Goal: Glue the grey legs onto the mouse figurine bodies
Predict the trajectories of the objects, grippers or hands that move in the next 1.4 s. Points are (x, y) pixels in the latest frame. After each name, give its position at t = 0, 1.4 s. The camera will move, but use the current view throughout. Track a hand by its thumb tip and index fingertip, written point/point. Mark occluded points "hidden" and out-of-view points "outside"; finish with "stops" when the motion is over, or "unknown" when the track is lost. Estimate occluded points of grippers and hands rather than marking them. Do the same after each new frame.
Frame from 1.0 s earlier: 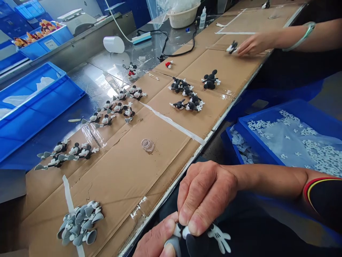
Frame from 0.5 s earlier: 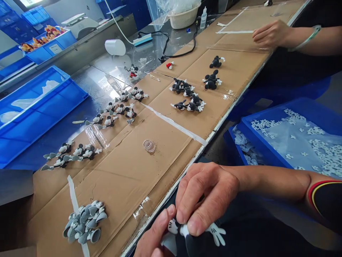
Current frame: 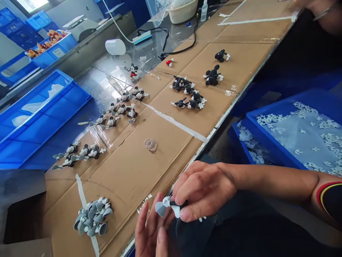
mouse figurine with grey leg: (177, 209) (169, 206)
right hand: (188, 222)/(185, 219) (175, 225)/(172, 200)

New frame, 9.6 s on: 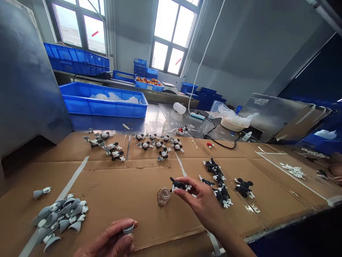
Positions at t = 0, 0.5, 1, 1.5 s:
black mouse figurine body: (180, 186) (176, 193) (172, 196) (171, 196)
right hand: (174, 188)/(173, 183) (178, 193)/(170, 188) (178, 193)/(168, 190) (177, 193)/(167, 192)

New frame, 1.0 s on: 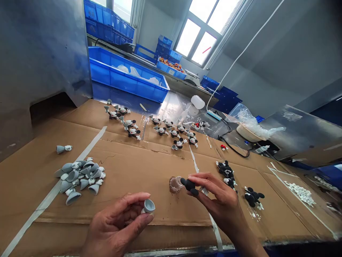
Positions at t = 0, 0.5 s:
left hand: (157, 211)/(148, 196) (150, 214)/(148, 198)

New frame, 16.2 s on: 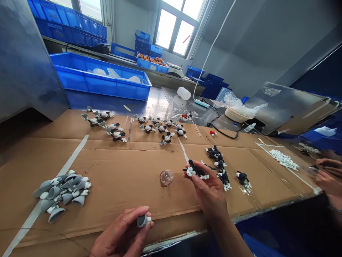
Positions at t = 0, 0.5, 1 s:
black mouse figurine body: (195, 171) (187, 173) (178, 174)
right hand: (193, 174)/(194, 163) (181, 178)/(183, 168) (176, 178)/(175, 169)

